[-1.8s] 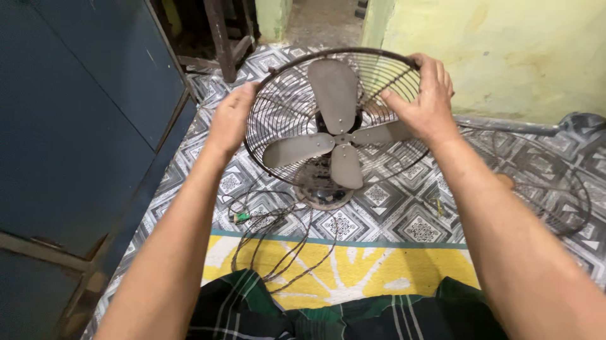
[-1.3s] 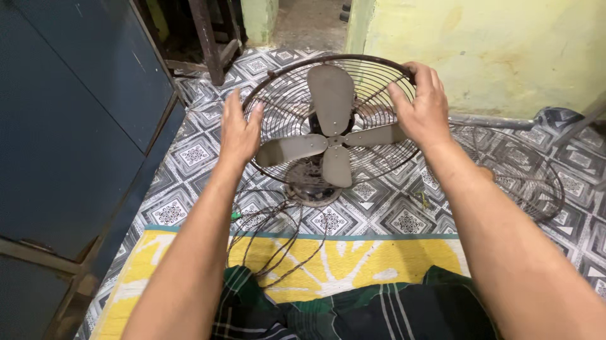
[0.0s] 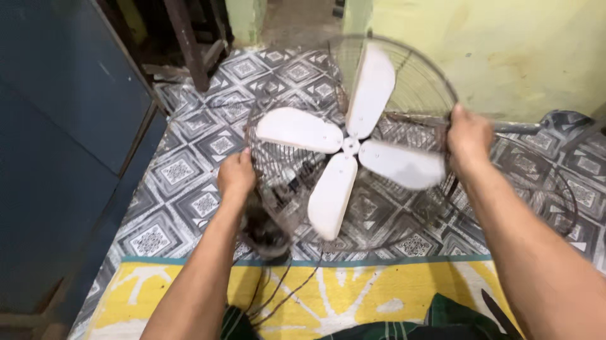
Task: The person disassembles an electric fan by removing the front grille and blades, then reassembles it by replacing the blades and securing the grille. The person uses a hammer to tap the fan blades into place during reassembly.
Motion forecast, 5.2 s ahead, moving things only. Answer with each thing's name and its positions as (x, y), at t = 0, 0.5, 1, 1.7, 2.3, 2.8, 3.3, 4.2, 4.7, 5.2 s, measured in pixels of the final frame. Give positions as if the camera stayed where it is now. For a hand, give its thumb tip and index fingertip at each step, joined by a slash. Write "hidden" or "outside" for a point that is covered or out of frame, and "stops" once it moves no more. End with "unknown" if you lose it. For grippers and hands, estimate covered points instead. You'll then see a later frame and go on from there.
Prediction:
electric table fan with white blades: (348, 149) (368, 186) (369, 185) (370, 183) (371, 185) (370, 183) (366, 181) (370, 181) (370, 180) (375, 187)
left hand: (248, 146)/(248, 157) (284, 162)/(276, 172) (284, 164)/(277, 172) (356, 223)/(347, 206) (365, 230)/(354, 195) (347, 190)/(346, 165) (330, 197)/(336, 178) (252, 197)/(244, 182) (262, 209)/(246, 191) (261, 201)/(250, 189)
right hand: (460, 109)/(448, 120) (449, 185)/(450, 198) (400, 185)/(415, 162) (357, 195)/(368, 171) (358, 200)/(365, 175) (361, 202)/(366, 174) (371, 195)/(372, 174) (365, 199)/(374, 173) (363, 198)/(371, 173) (356, 204)/(368, 175)

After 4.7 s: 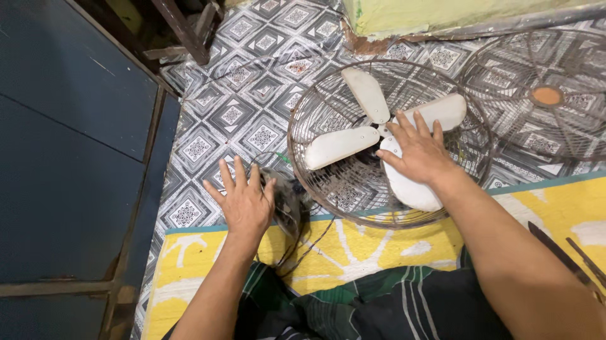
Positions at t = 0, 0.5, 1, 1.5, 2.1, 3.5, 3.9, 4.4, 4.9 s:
electric table fan with white blades: (384, 132) (392, 140) (398, 156) (400, 162) (396, 162) (394, 153) (398, 153) (398, 147) (398, 152)
power cord with green plug: (284, 253) (284, 253) (284, 253) (284, 253) (284, 253) (284, 253) (284, 253) (230, 210) (216, 204)
left hand: (272, 182)/(255, 166) (272, 174)/(260, 164) (268, 172)/(259, 162) (271, 169)/(261, 155) (305, 163)/(299, 135) (248, 146)/(251, 140) (259, 143)/(253, 145) (240, 214)/(227, 208) (304, 152)/(290, 115)
right hand: (380, 154)/(389, 124) (373, 161)/(384, 127) (367, 171)/(380, 125) (344, 178)/(354, 128) (339, 173)/(349, 122) (337, 154)/(358, 104) (347, 133)/(381, 97) (346, 132)/(377, 96) (347, 139)/(376, 99)

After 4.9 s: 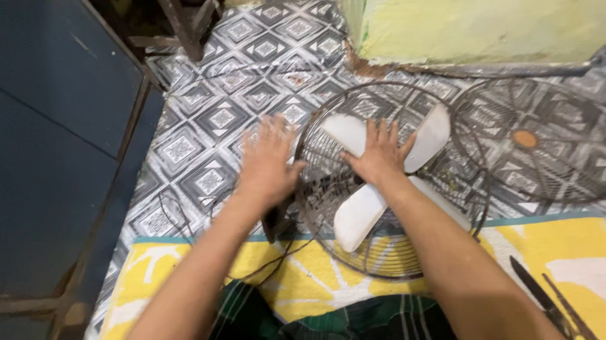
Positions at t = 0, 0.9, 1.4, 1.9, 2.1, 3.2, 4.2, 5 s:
left hand: (301, 166)/(290, 127) (316, 167)/(291, 129) (313, 164)/(296, 131) stops
right hand: (342, 156)/(372, 120) (332, 153)/(351, 120) (308, 116)/(309, 107) (308, 116)/(312, 94) (393, 125)/(399, 93) (586, 327)/(598, 322) (362, 171)/(368, 164) (370, 126)/(373, 109)

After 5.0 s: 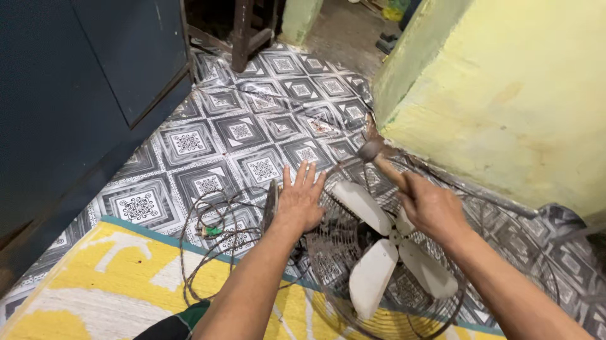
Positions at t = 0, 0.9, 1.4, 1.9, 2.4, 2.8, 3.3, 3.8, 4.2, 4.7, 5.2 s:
wooden-handled hammer: (398, 177) (410, 209) outside hidden hidden hidden hidden outside stops
left hand: (327, 209)/(324, 171) (321, 209)/(320, 172) (326, 213)/(327, 173) (325, 209)/(320, 170) (329, 213)/(326, 171) (332, 212)/(327, 170) (329, 211)/(326, 173) (329, 210)/(324, 171) (328, 203)/(328, 172) (327, 198)/(327, 168) (323, 196)/(325, 175)
right hand: (398, 194)/(404, 182) (411, 216)/(406, 196) outside (411, 208)/(414, 191) (345, 162)/(348, 159) (345, 161)/(351, 160) (333, 179)/(350, 157) (322, 214)/(337, 184) (324, 265)/(335, 229) (353, 291)/(371, 245) (346, 213)/(379, 200)

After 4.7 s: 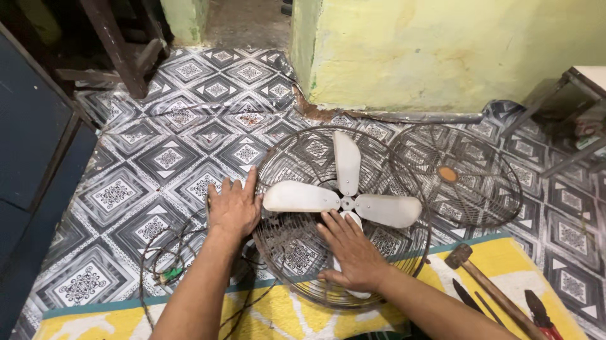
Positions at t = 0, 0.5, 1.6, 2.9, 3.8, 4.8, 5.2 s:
left hand: (262, 194)/(251, 164) (257, 194)/(254, 170) (253, 191)/(247, 169) (305, 208)/(294, 183) (320, 223)/(294, 201) (308, 216)/(295, 187) (315, 223)/(297, 192)
right hand: (318, 274)/(320, 222) (287, 201)/(318, 173) (301, 243)/(319, 197) (314, 207)/(337, 182) (323, 220)/(332, 185) (369, 191)/(368, 179) (373, 178)/(393, 176)

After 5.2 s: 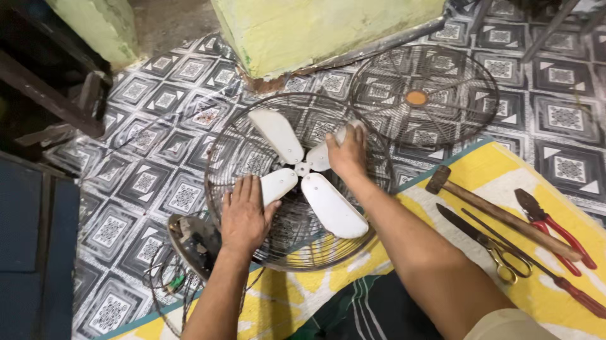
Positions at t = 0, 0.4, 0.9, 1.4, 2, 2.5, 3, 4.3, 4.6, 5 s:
electric table fan with white blades: (301, 171) (302, 172) (301, 173) (301, 175) (296, 172) (290, 171) (296, 171) (287, 183) stops
left hand: (278, 200)/(253, 177) (275, 201)/(249, 175) (280, 204)/(247, 177) (279, 199)/(246, 175) (274, 189)/(240, 165) (239, 195)/(198, 180) (217, 192)/(185, 178) (232, 259)/(205, 182) stops
right hand: (327, 134)/(350, 123) (290, 171)/(304, 137) (282, 169)/(298, 135) (272, 165)/(290, 131) (265, 183)/(270, 149) (267, 197)/(267, 151) (267, 184)/(285, 143) (278, 210)/(273, 155) (273, 201)/(278, 149) (266, 205)/(268, 151)

